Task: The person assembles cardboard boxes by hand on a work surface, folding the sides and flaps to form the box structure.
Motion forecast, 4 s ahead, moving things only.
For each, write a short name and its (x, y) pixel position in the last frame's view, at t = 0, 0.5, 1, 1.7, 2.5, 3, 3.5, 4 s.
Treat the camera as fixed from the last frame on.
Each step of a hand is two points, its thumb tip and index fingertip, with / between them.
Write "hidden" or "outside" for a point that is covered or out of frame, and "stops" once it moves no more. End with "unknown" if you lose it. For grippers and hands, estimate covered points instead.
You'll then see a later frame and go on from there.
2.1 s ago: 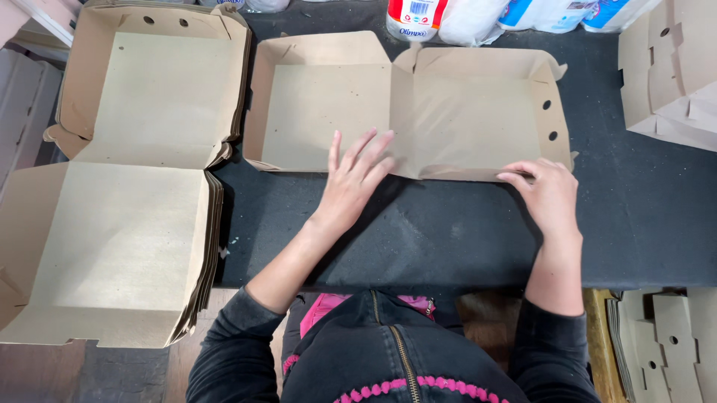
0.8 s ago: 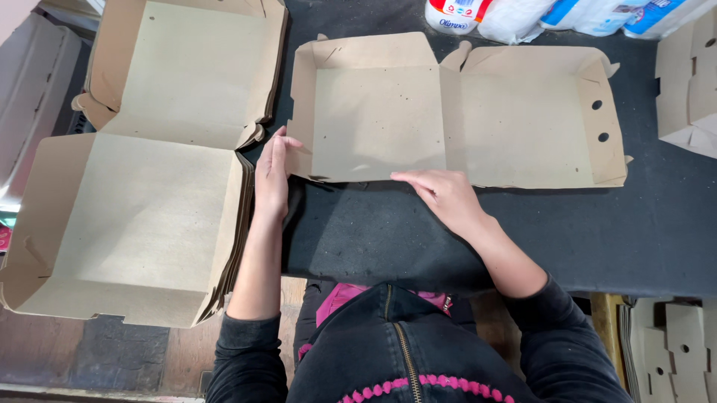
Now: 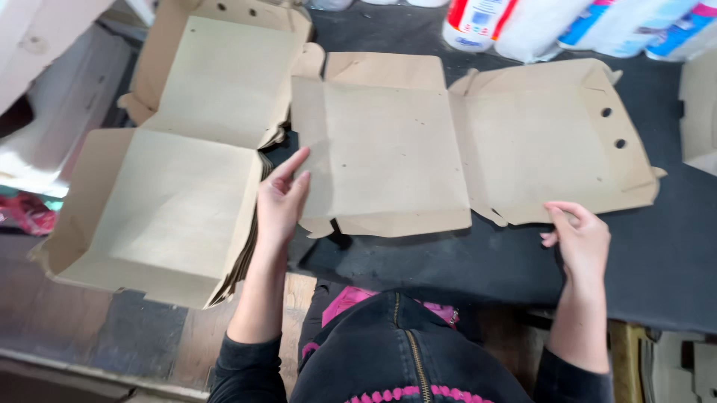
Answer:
brown cardboard clamshell box: (462, 148) (362, 123) (191, 131) (184, 135) (197, 142) (202, 141) (197, 142) (205, 132)
left hand: (306, 174)/(305, 150) (179, 273)/(162, 250) (113, 318)/(85, 311) (130, 286)/(101, 300) (97, 266)/(84, 268) (88, 259)/(60, 245) (76, 265)/(19, 257) (144, 241)/(127, 220)
right hand: (551, 207)/(546, 205) (504, 134)/(499, 127) (280, 73)/(268, 66) (199, 148)/(199, 138) (217, 212)/(198, 168) (220, 211)/(199, 168) (217, 210)/(199, 169) (271, 223)/(254, 207)

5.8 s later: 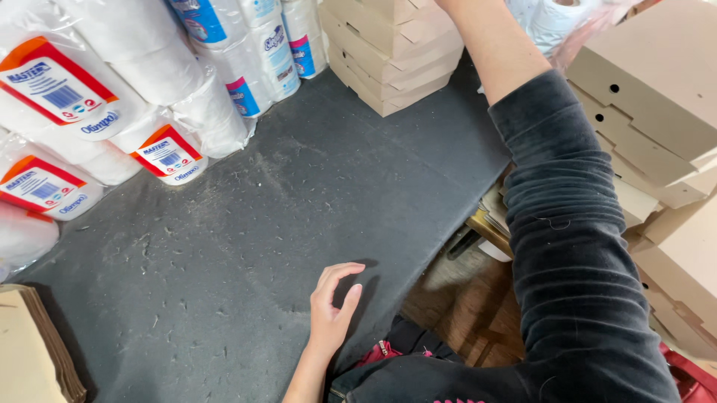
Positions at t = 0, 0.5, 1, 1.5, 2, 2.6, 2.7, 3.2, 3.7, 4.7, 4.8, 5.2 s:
brown cardboard clamshell box: hidden hidden (370, 5) (186, 245) (188, 281) (189, 274) (181, 271) (170, 280) (169, 296) (183, 292) stops
left hand: (357, 284)/(364, 273) (348, 278)/(355, 268) (329, 276)/(333, 264) (256, 312)/(235, 295) (239, 298)/(206, 286) (250, 288)/(211, 272) (249, 290)/(209, 273) (184, 336)/(152, 318) (137, 377)/(91, 345) (137, 375)/(102, 347) stops

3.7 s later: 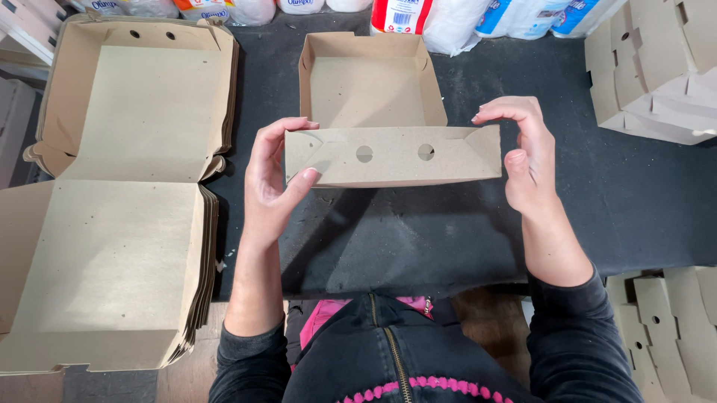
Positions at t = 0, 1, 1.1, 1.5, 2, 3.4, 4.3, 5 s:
brown cardboard clamshell box: (381, 129) (384, 135) (385, 135) (384, 134) (384, 136) (375, 163) (415, 98) (394, 93)
left hand: (319, 170)/(300, 119) (320, 169)/(304, 127) (319, 168)/(305, 126) (320, 166)/(305, 127) (315, 163)/(303, 132) (340, 281)/(345, 268) (369, 183)/(359, 169) (328, 145)/(329, 155)
right hand: (524, 153)/(481, 117) (484, 132)/(487, 148) (481, 136)/(484, 154) (512, 117)/(501, 143) (479, 169)/(519, 138) (446, 93)/(443, 96) (501, 159)/(497, 163) (397, 175)/(385, 161)

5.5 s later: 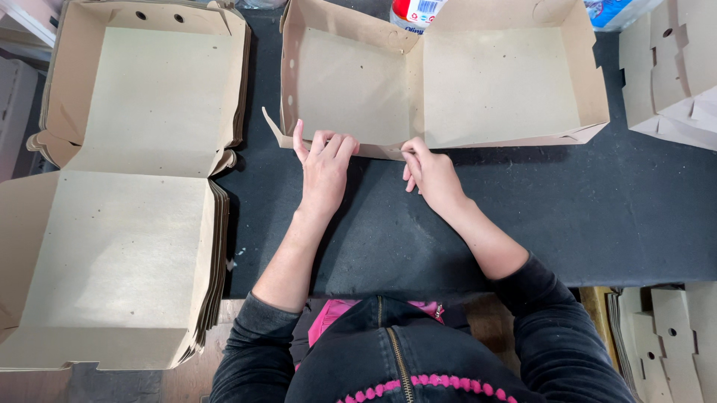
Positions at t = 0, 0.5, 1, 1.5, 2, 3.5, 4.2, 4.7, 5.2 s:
brown cardboard clamshell box: (418, 90) (420, 86) (393, 110) (360, 122) (359, 119) (358, 122) (385, 111) (417, 103) (416, 85)
left hand: (346, 142)/(351, 152) (340, 143)/(344, 150) (314, 152)/(317, 161) (282, 164)/(284, 175) (415, 188)/(422, 181) (402, 179)/(424, 175) (446, 52)/(434, 57) outside unknown
right hand: (406, 156)/(402, 155) (416, 151)/(411, 150) (455, 174)/(450, 154) (468, 181)/(467, 177) (503, 161)/(500, 160) (529, 162)/(524, 169) (569, 171)/(551, 150) (624, 202)/(598, 168) (558, 215)/(533, 201)

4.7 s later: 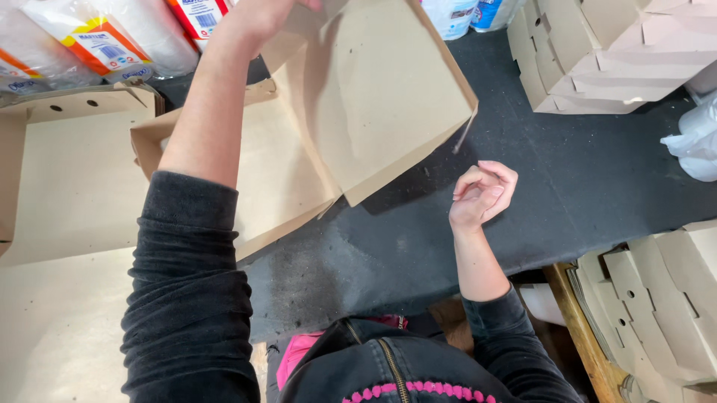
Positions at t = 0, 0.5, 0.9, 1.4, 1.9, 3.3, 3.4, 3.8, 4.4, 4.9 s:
brown cardboard clamshell box: (308, 140) (291, 127) (274, 114) (264, 139) (264, 143) (320, 165) (319, 165) (318, 162) (340, 159) (341, 159)
right hand: (507, 191)/(483, 164) (434, 221)/(417, 210) (338, 233)/(327, 190) (351, 193)/(352, 191) (349, 195)/(350, 191) (296, 224)/(278, 221) (292, 223)/(271, 221) (293, 220)/(271, 219) (296, 276)/(287, 230) (408, 236)/(409, 210)

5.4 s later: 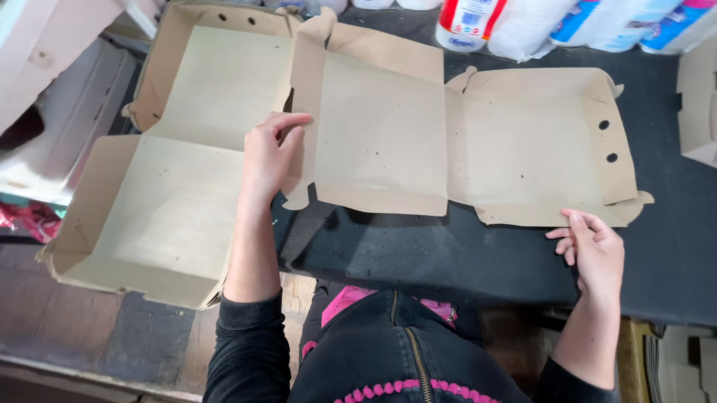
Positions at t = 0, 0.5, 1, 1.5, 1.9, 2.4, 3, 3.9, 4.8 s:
brown cardboard clamshell box: (454, 143) (344, 155) (150, 157) (198, 146) (163, 154) (170, 152) (176, 155) hidden (332, 92)
left hand: (295, 133)/(311, 123) (159, 244)/(165, 224) (61, 338)/(33, 326) (136, 317)/(129, 297) (120, 293)/(97, 307) (125, 290)/(119, 301) (82, 292)/(55, 305) (523, 301)/(538, 285) (507, 288)/(519, 280)
right hand: (573, 215)/(561, 216) (512, 156)/(504, 152) (292, 51)/(287, 47) (268, 72)/(285, 44) (192, 192)/(178, 162) (211, 216)/(194, 177) (212, 203)/(199, 163) (679, 284)/(684, 269) unknown

